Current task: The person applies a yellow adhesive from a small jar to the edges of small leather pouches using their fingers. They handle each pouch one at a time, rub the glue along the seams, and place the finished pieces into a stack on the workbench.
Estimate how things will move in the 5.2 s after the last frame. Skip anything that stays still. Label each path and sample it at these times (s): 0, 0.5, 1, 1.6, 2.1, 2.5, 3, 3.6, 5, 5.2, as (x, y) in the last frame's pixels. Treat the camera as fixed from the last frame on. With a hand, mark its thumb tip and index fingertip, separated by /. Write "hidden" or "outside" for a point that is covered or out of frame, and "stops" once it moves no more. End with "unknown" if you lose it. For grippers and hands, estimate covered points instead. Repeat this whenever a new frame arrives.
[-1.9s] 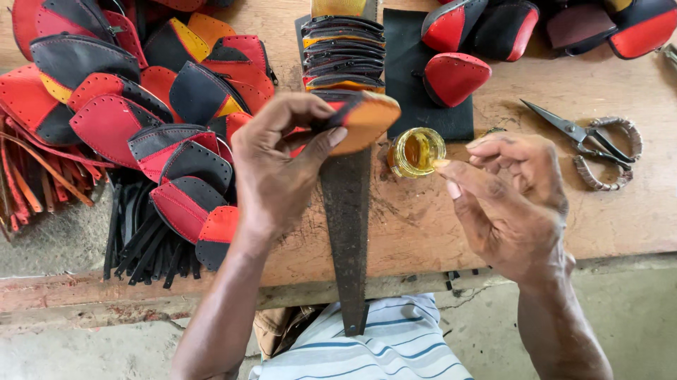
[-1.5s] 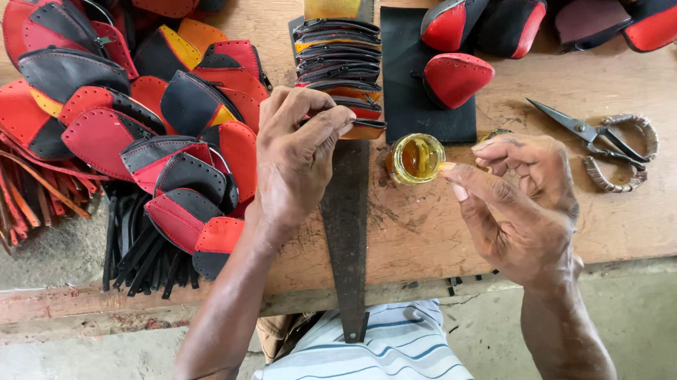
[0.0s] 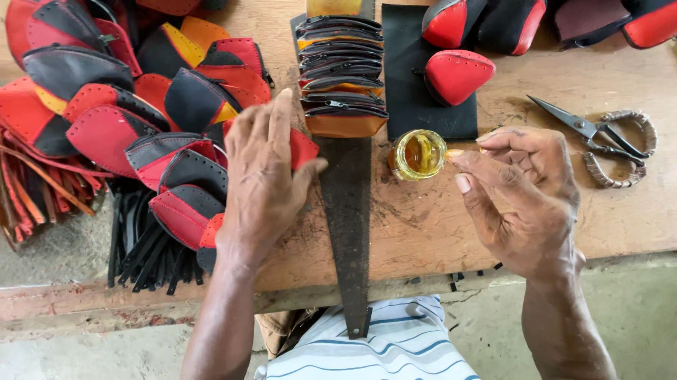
red and black leather pouch: (300, 151) (292, 171) (275, 171) (303, 205) (392, 213) (352, 233) (346, 247) (331, 241) (352, 230) (350, 234)
left hand: (319, 165)/(285, 92) (311, 199)/(287, 147) (285, 173)/(276, 159) (291, 189)/(297, 168) (397, 203)/(396, 193) (354, 224)/(364, 210) (355, 242)/(363, 225) (341, 237)/(350, 222) (354, 229)/(364, 205) (357, 235)/(363, 211)
right hand: (463, 175)/(463, 157) (435, 197)/(450, 148) (434, 211)/(426, 162) (437, 202)/(435, 162) (438, 208)/(444, 171) (467, 272)/(496, 207) (397, 287)/(385, 219) (410, 246)/(375, 237) (451, 209)/(448, 168) (481, 188)/(511, 148)

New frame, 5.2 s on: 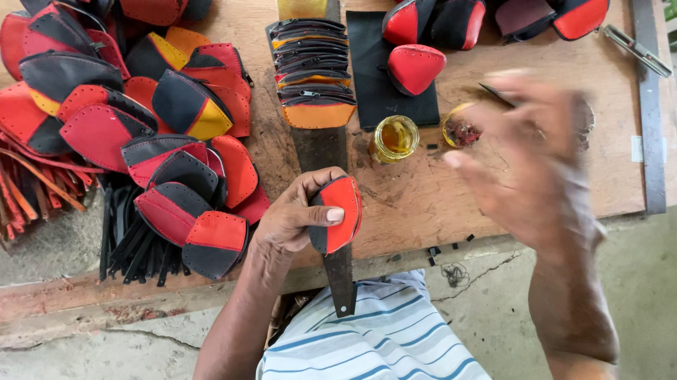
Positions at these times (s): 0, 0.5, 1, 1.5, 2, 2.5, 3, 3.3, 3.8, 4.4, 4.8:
red and black leather pouch: (334, 214) (334, 215) (327, 201) (329, 183) (328, 177) (335, 190) (334, 189) (333, 173) (336, 171) (348, 176) (352, 178)
left hand: (340, 215)/(345, 195) (340, 218)/(344, 196) (332, 197)/(336, 177) (330, 176)/(344, 149) (327, 166)/(342, 142) (338, 185)/(353, 158) (336, 181)/(353, 157) (329, 163)/(349, 147) (327, 167)/(346, 142) (340, 183)/(353, 156) (347, 187)/(359, 153)
right hand: (445, 159)/(463, 119) (394, 271)/(364, 178) (381, 265)/(360, 208) (385, 200)/(364, 182) (383, 202)/(352, 188) (381, 197)/(367, 160) (373, 226)/(360, 158) (367, 217)/(349, 175) (408, 190)/(404, 143) (413, 180)/(401, 146) (444, 163)/(458, 126)

